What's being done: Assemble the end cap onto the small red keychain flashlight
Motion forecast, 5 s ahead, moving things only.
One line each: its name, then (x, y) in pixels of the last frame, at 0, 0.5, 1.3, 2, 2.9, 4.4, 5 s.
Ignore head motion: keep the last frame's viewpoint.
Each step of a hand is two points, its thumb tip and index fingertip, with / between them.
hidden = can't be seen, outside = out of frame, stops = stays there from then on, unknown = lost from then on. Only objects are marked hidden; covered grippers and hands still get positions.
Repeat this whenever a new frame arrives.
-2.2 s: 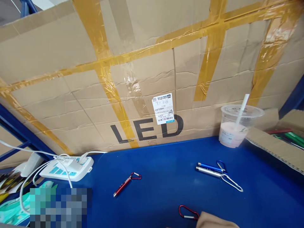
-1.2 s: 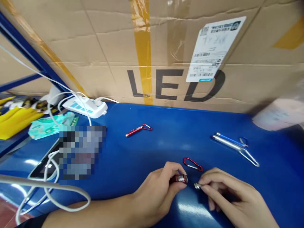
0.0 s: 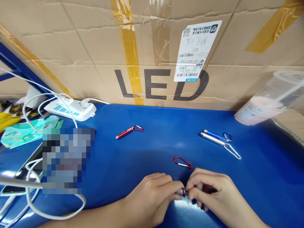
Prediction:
red flashlight body: (180, 192) (179, 186) (176, 185) (180, 192) (177, 187) (177, 193) (180, 190)
left hand: (179, 191)/(181, 202) (178, 189)/(189, 183) (175, 184)/(185, 192) (175, 188)/(176, 205) (178, 186)/(186, 193) (182, 195)/(184, 198) (181, 192)/(185, 196)
right hand: (185, 189)/(189, 199) (178, 187)/(189, 193) (193, 188)/(187, 186) (180, 188)/(188, 196) (184, 193)/(185, 188) (184, 190)/(189, 193) (191, 193)/(190, 196)

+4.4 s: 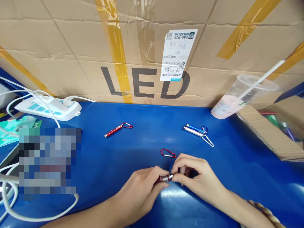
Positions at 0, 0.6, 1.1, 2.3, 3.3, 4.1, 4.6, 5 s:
red flashlight body: (162, 179) (165, 177) (165, 180) (165, 176) (163, 174) (162, 176) (167, 183) (169, 183)
small metal end cap: (171, 177) (171, 177) (169, 180) (171, 175) (169, 173) (172, 175) (175, 183) (175, 182)
left hand: (167, 180)/(168, 183) (165, 178)/(169, 181) (158, 179)/(168, 180) (163, 178)/(172, 171) (159, 174)/(169, 170) (161, 177)/(167, 180) (162, 182)/(165, 192) (163, 182)/(165, 195)
right hand: (168, 176)/(173, 178) (174, 177)/(174, 181) (164, 176)/(173, 197) (166, 179)/(173, 192) (165, 174)/(176, 180) (177, 174)/(173, 177) (180, 177)/(177, 184) (178, 179)/(176, 187)

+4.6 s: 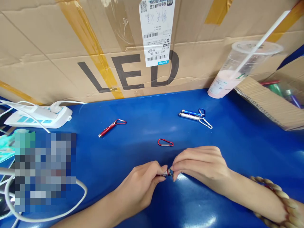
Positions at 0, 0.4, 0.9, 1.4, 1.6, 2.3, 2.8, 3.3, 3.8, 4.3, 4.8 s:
red flashlight body: (164, 174) (166, 173) (164, 170) (159, 166) (158, 165) (155, 161) (148, 155) (150, 156) (151, 158) (151, 160) (152, 162)
small metal end cap: (171, 173) (171, 174) (171, 169) (171, 164) (170, 163) (179, 172) stops
left hand: (160, 173)/(162, 183) (160, 173)/(163, 185) (161, 170)/(165, 179) (161, 169)/(164, 167) (159, 166)/(164, 164) (151, 160)/(160, 154) (148, 156)/(158, 150) (149, 159)/(158, 153) (150, 161)/(159, 155) (151, 161)/(159, 158) (151, 161)/(159, 161)
right hand: (175, 166)/(173, 173) (173, 168)/(173, 176) (164, 166)/(172, 172) (163, 167)/(169, 165) (164, 166)/(168, 165) (165, 167)/(165, 162) (168, 160)/(163, 162) (169, 154)/(162, 149) (170, 157)/(164, 145) (169, 156)/(164, 145) (170, 151)/(166, 142)

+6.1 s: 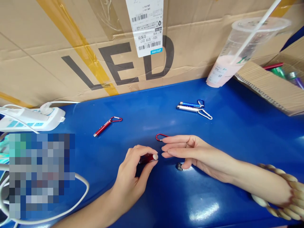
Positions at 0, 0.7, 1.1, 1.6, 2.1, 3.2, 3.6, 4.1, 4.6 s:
right hand: (167, 151)/(161, 140) (169, 143)/(163, 142) (168, 148)/(162, 140) (168, 156)/(161, 140) (168, 157)/(160, 144) (169, 157)/(163, 149) (168, 154)/(161, 147) (169, 156)/(163, 151) (163, 157)/(166, 150)

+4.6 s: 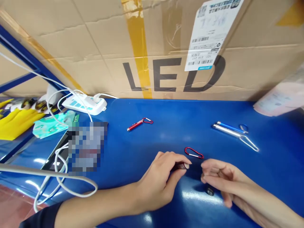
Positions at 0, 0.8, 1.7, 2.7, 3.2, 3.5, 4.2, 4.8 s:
small metal end cap: (210, 191) (210, 191) (210, 191) (210, 191) (210, 191) (210, 191) (194, 178) (195, 179)
right hand: (201, 172)/(200, 166) (204, 170)/(199, 166) (205, 175)/(197, 168) (206, 171)/(199, 167) (200, 172)/(195, 170) (196, 186)/(194, 178) (196, 184)/(192, 180) (196, 182)/(191, 178)

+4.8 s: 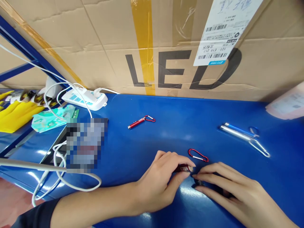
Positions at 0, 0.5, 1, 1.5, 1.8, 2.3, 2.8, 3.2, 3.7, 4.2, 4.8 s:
red flashlight body: (185, 168) (185, 168) (190, 172) (190, 172) (190, 171) (187, 176) (190, 178) (193, 179) (198, 189) (197, 191) (200, 189)
small metal end cap: (198, 182) (202, 181) (205, 183) hidden hidden hidden (205, 178) (203, 182) (203, 191) (201, 193) (203, 190)
left hand: (185, 171)/(195, 168) (185, 171)/(197, 169) (189, 173)/(203, 171) (190, 173)/(206, 172) (188, 172)/(201, 174) (189, 177)/(192, 175) (196, 180)/(202, 178) (195, 181)/(205, 181) (199, 192)/(203, 192) (197, 193)/(201, 194) (200, 192)/(212, 191)
right hand: (201, 187)/(195, 182) (200, 184)/(200, 184) (207, 187)/(199, 182) (215, 176)/(201, 170) (220, 178)/(204, 177) (209, 178)/(200, 177) (216, 177)/(210, 182) (220, 184)/(214, 190) (203, 183)/(208, 192) (205, 186)/(208, 200) (205, 185)/(212, 195)

